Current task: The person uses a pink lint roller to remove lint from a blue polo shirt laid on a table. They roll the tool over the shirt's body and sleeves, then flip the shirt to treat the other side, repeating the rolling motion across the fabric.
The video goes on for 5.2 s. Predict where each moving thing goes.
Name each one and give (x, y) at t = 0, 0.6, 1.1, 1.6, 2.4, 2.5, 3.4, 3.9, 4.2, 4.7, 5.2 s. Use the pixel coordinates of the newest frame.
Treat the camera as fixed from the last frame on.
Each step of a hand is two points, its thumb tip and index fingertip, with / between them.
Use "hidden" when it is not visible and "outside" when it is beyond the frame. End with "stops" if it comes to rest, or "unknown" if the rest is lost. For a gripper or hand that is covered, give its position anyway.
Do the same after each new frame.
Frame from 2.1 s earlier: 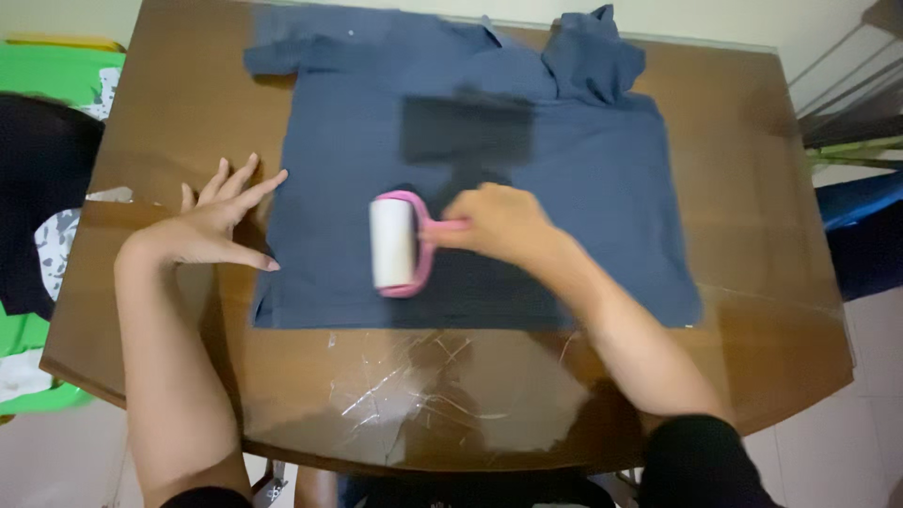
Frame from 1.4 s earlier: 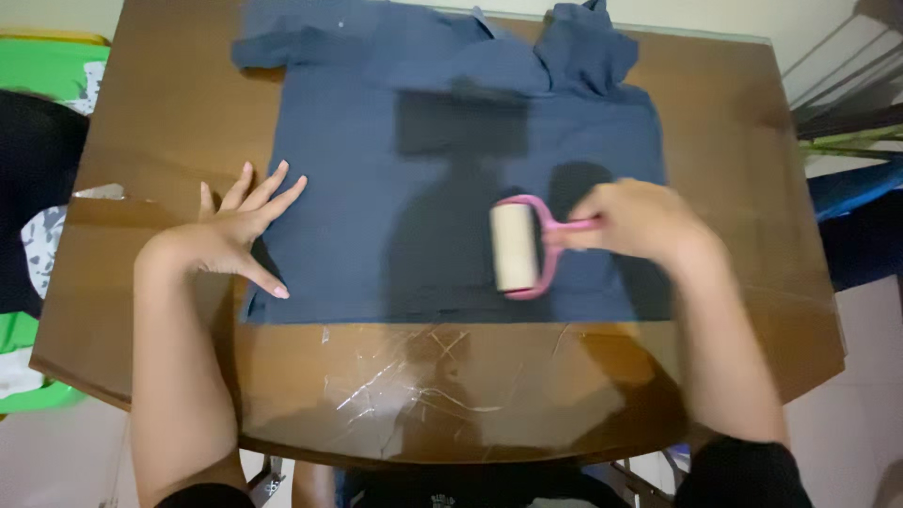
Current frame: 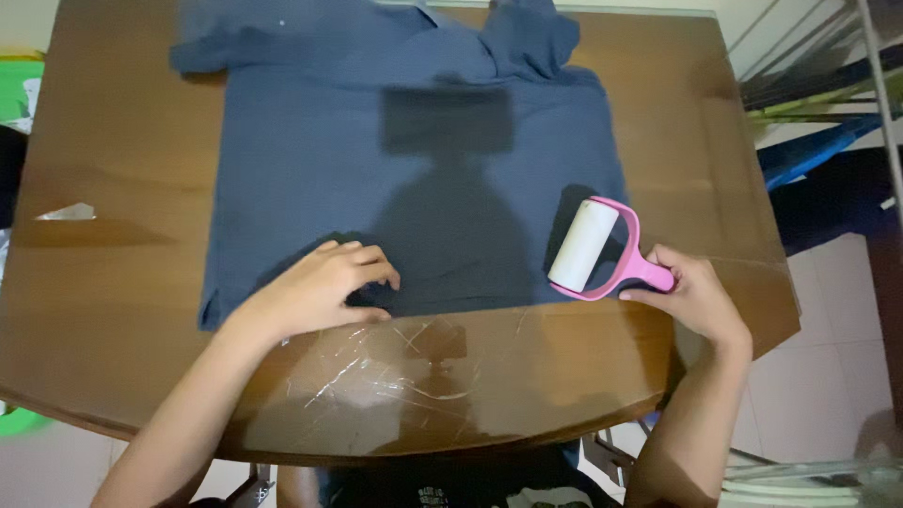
pink lint roller: (604, 255) (620, 267) (520, 258) (388, 270) (485, 259) (521, 257) (585, 191) (576, 144) (594, 199) (578, 131) (373, 130)
left hand: (384, 322)/(389, 289) (369, 331)/(374, 315) (227, 299)/(228, 257) (228, 299)/(229, 258) (343, 278)/(325, 219) (337, 283)/(319, 221) (325, 194)/(301, 143) (294, 190)/(268, 140) (280, 182)/(256, 137) (262, 174)/(240, 133) (237, 165)/(231, 123)
right hand: (627, 296)/(645, 277) (651, 298)/(662, 289) (557, 263)/(559, 247) (406, 266)/(434, 254) (521, 258)/(534, 257) (560, 261)/(574, 252) (594, 222)/(599, 201) (591, 179)/(593, 148) (622, 225)/(617, 189) (598, 124)/(635, 123) (375, 119)/(405, 104)

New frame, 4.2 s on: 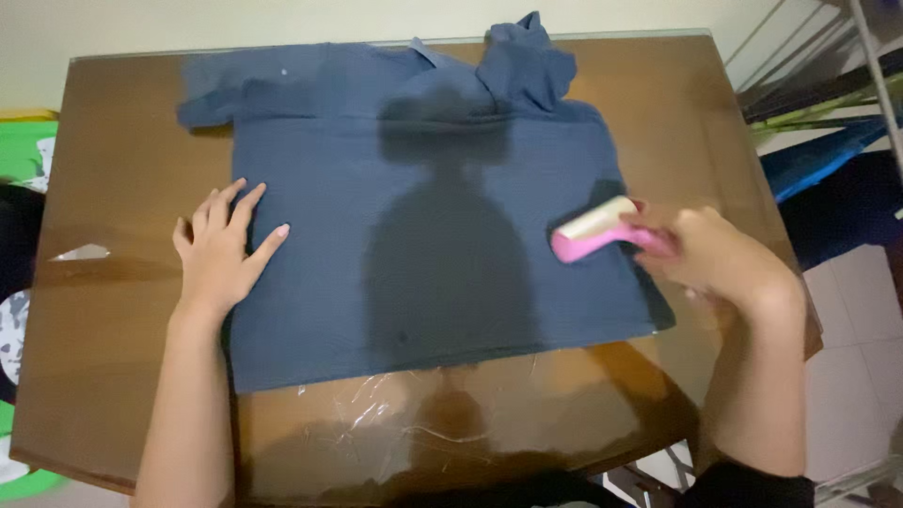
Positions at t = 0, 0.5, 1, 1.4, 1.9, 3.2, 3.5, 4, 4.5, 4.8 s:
pink lint roller: (600, 233) (579, 160) (375, 176) (304, 187) (613, 170) (283, 236) (371, 224) (622, 208) (356, 252) (289, 269)
left hand: (287, 232)/(261, 189) (269, 225)/(245, 186) (244, 217)/(236, 176) (243, 214)/(233, 177) (249, 213)/(235, 176) (239, 234)/(240, 196) (256, 252)/(240, 198) (253, 286)/(248, 220) (248, 312)/(240, 224) (233, 326)/(229, 222)
right hand: (630, 260)/(622, 222) (598, 154)/(635, 150) (377, 167)/(405, 147) (314, 178)/(351, 177) (625, 161)/(658, 149) (292, 229)/(337, 227) (383, 216)/(415, 216) (634, 207)/(682, 207) (366, 246)/(397, 237) (301, 268)/(339, 263)

